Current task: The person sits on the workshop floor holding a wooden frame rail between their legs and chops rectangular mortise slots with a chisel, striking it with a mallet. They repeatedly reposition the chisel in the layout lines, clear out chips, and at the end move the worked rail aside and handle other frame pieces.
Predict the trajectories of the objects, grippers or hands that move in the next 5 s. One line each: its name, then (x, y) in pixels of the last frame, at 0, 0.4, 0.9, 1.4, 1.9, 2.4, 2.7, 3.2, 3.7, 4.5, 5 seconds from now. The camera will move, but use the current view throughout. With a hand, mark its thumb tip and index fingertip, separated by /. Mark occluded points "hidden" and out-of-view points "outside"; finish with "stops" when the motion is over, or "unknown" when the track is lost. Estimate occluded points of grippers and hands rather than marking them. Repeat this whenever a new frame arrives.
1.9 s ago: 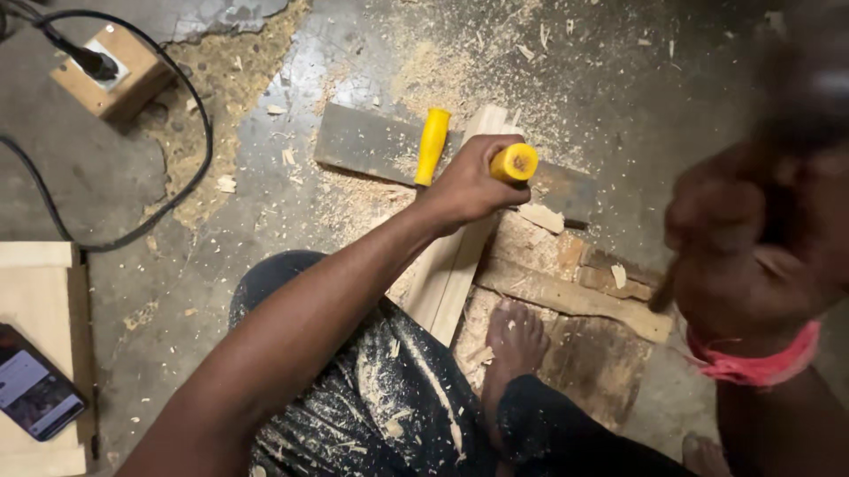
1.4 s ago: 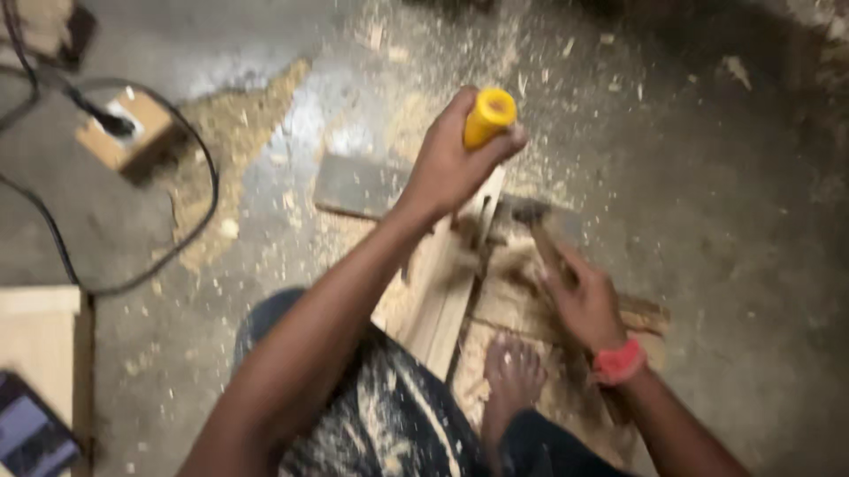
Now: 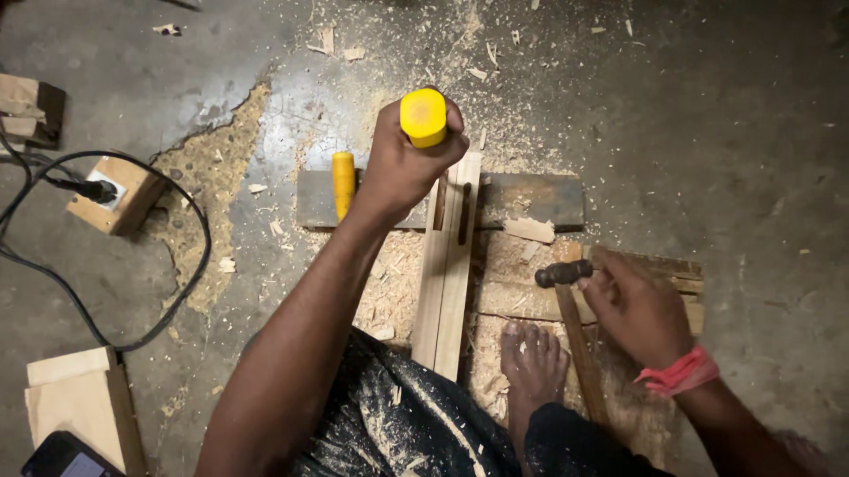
narrow chisel with bright yellow handle: (424, 146) (459, 168) (468, 169) (477, 170) (454, 110) (420, 131) (458, 139) hidden hidden (434, 131) (471, 118)
left hand: (463, 139)/(455, 128) (475, 176)/(470, 163) (489, 149)/(489, 109) (490, 171)/(490, 159) (494, 67)/(499, 76) (464, 109)/(455, 94) (496, 145)/(487, 124) (492, 155)/(491, 112) (471, 169)/(479, 128) (470, 124)/(444, 94) (512, 120)/(505, 71)
right hand: (586, 284)/(597, 254) (532, 156)/(534, 69) (376, 140)/(396, 96) unknown

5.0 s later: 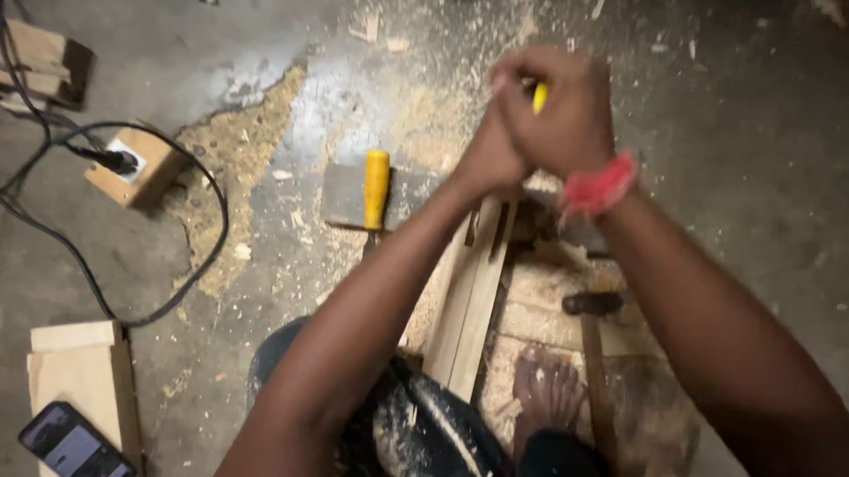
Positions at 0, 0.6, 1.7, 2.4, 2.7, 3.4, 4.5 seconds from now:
narrow chisel with bright yellow handle: (520, 133) (516, 174) (510, 188) (499, 135) (484, 173) (488, 150) (390, 121)
left hand: (562, 139)/(561, 85) (554, 128)/(553, 107) (563, 114)/(561, 102) (558, 102)/(549, 81) (538, 118)/(539, 126) (542, 117)/(538, 93) (420, 114)/(405, 112)
right hand: (501, 87)/(488, 83) (496, 65)/(499, 67) (510, 57)/(518, 71) (504, 54)/(497, 64) (492, 79)/(486, 89) (488, 72)/(483, 90) (575, 274)/(584, 261)

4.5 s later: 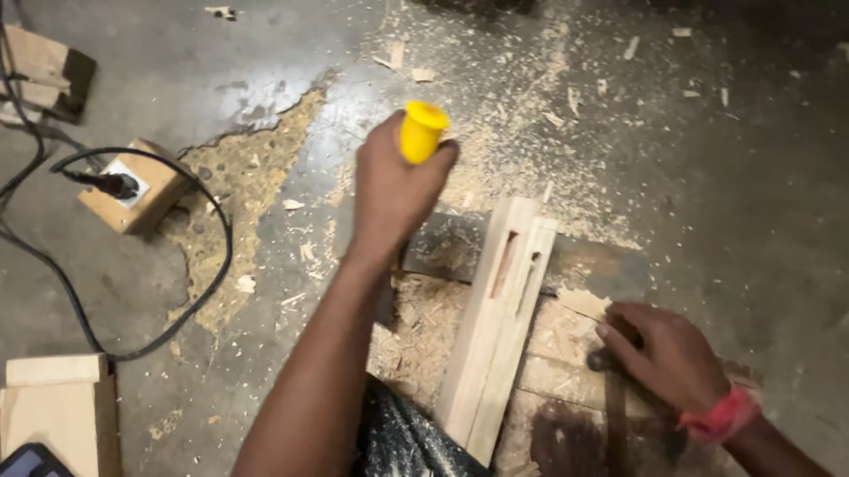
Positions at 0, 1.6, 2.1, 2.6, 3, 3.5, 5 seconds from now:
ball-peen hammer with wooden handle: (614, 395) (614, 395) (614, 395) (614, 395) (614, 395) (614, 395) outside
narrow chisel with bright yellow handle: (415, 159) (520, 201) (542, 162) (527, 198) (534, 175) (520, 196) (505, 269)
left hand: (449, 155)/(432, 150) (569, 169)/(562, 146) (589, 153)/(574, 153) (565, 185)/(555, 187) (570, 162)/(560, 148) (556, 175)/(548, 172) (535, 288)/(529, 274)
right hand: (597, 324)/(605, 308) (486, 224)/(479, 177) (585, 47)/(596, 50) (506, 154)/(502, 144) (517, 311)/(512, 275) (463, 213)/(466, 151) (717, 377)/(699, 354)

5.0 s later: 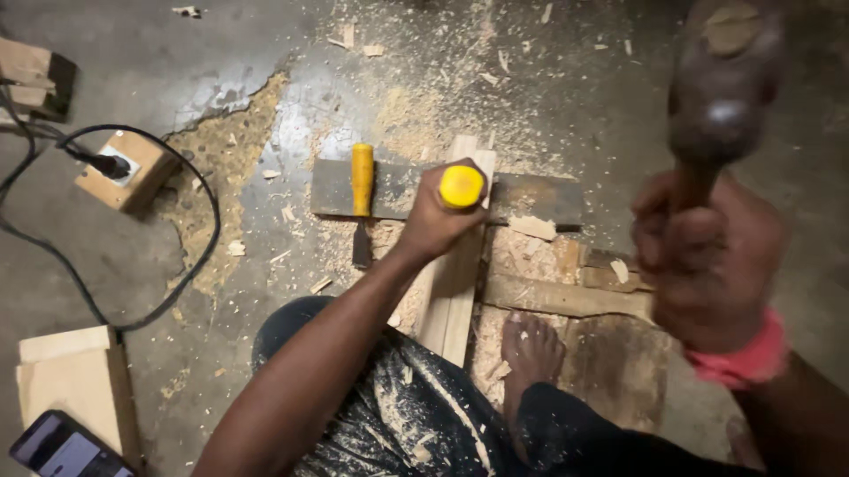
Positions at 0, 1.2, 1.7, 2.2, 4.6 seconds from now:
ball-peen hammer with wooden handle: (703, 166) (580, 322) (573, 314) (572, 319) hidden
narrow chisel with bright yellow handle: (459, 199) (474, 161) (471, 104) (485, 97) (477, 153)
left hand: (486, 211)/(478, 200) (496, 168)/(489, 158) (500, 87)/(487, 107) (519, 99)/(511, 111) (508, 156)/(488, 148)
right hand: (602, 215)/(598, 215) (580, 339)/(576, 340) (574, 323)/(571, 339) (568, 336)/(568, 342) unknown

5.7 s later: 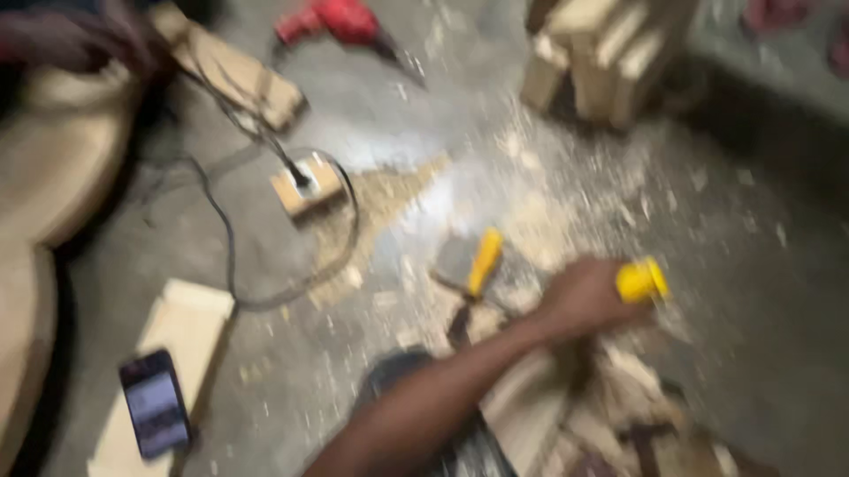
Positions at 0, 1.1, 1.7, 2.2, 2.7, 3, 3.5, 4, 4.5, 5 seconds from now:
ball-peen hammer with wooden handle: (645, 448) (773, 315) (760, 221) (763, 214) outside (710, 242) (726, 216) (835, 275) (831, 255) (688, 244)
narrow chisel with bright yellow handle: (624, 294) (608, 243) (603, 262) (614, 250) (603, 248) (594, 259) (593, 266) (622, 235) (613, 248) (601, 258)
left hand: (651, 317)/(636, 292) (640, 248)/(630, 248) (633, 261)/(622, 265) (645, 255)/(635, 256) (635, 252)/(623, 254) (623, 260)/(618, 259) (617, 270)/(608, 269) (659, 240)/(648, 244) (645, 248)/(632, 250) (632, 257)/(623, 255)

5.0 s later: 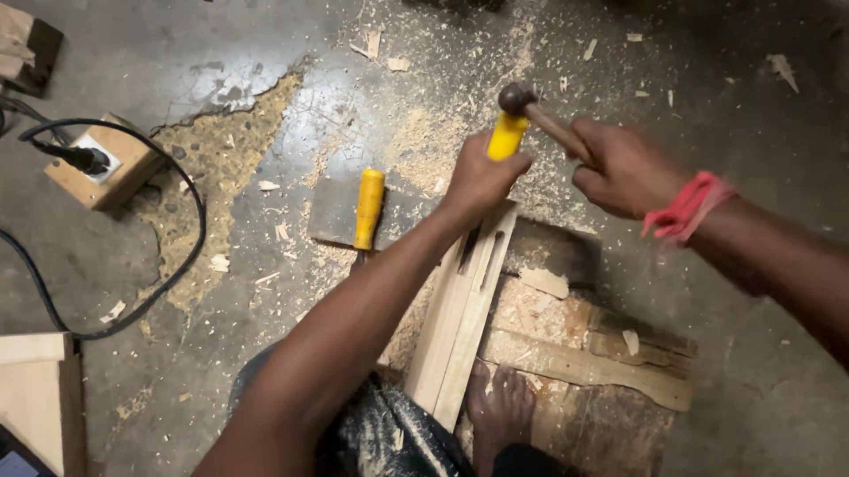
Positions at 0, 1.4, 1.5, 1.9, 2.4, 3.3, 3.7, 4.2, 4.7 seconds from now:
ball-peen hammer with wooden handle: (573, 143) (664, 142) (661, 145) (656, 166) (618, 166) (559, 384) (572, 396) (592, 417) (592, 417)
wide chisel with amber-yellow handle: (367, 223) (367, 223) (367, 223) (367, 223) (367, 223) (367, 223) (367, 223) (362, 231) (560, 251)
narrow chisel with bright yellow handle: (496, 164) (485, 160) (483, 159) (497, 161) (493, 170) (361, 160) (576, 350) (659, 252) (655, 270)
left hand: (527, 157)/(518, 156) (516, 156)/(509, 157) (516, 149)/(507, 148) (521, 168)/(513, 166) (519, 158)/(510, 152) (385, 158)/(368, 144) (571, 364)/(615, 318) (380, 195)/(348, 176) (510, 285)/(523, 267)
right hand: (594, 143)/(591, 127) (633, 174)/(638, 165) (641, 174)/(644, 164) (609, 142)/(611, 126) (598, 196)/(598, 189) (577, 426)/(563, 391) (613, 344)/(567, 332) (642, 263)/(663, 258) (611, 294)/(569, 284)

